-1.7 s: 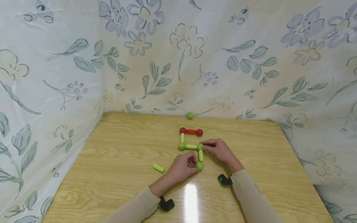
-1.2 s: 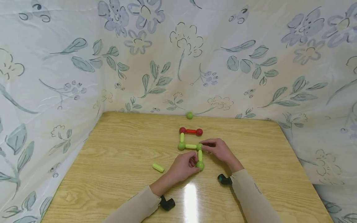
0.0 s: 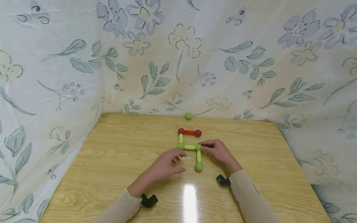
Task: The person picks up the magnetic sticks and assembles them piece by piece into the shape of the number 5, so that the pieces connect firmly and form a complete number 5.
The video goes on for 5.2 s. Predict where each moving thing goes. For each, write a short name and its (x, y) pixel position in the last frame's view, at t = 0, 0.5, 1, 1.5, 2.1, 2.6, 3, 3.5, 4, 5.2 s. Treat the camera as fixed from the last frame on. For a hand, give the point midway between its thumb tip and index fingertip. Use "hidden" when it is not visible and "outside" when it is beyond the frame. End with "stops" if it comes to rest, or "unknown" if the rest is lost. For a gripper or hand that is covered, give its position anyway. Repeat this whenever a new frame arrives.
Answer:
yellow-green magnetic stick: hidden hidden (157, 169) (159, 169) (162, 168) (165, 166) (166, 166) (167, 164) (170, 163) (181, 164)
left hand: (187, 163) (166, 165) (158, 169) (159, 170) (163, 170) (166, 169) (167, 168) (167, 167) (172, 166) (182, 166)
right hand: (200, 147) (200, 147) (200, 147) (200, 147) (200, 147) (204, 146) (205, 161) (200, 167) stops

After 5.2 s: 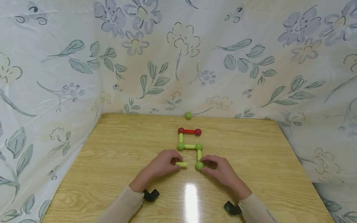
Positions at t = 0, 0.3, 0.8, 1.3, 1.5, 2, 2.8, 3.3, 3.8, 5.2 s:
yellow-green magnetic stick: (181, 164) (184, 164) (187, 164) (188, 163) (188, 163) (189, 163) stops
left hand: (182, 166) (185, 166) (189, 166) (189, 165) (189, 165) (190, 165) (191, 166) (188, 158) (178, 129) (186, 116)

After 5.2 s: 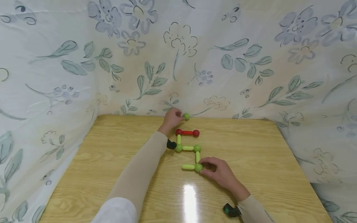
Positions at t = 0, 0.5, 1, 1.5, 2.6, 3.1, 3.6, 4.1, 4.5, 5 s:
green magnetic ball: (187, 116) (187, 116) (187, 116) (188, 116) (178, 115) (176, 120) (175, 129) (177, 143) (176, 153) (177, 162)
left hand: (184, 116) (186, 116) (187, 116) (187, 116) (178, 117) (176, 121) (176, 131) (177, 144) (176, 155) (178, 163)

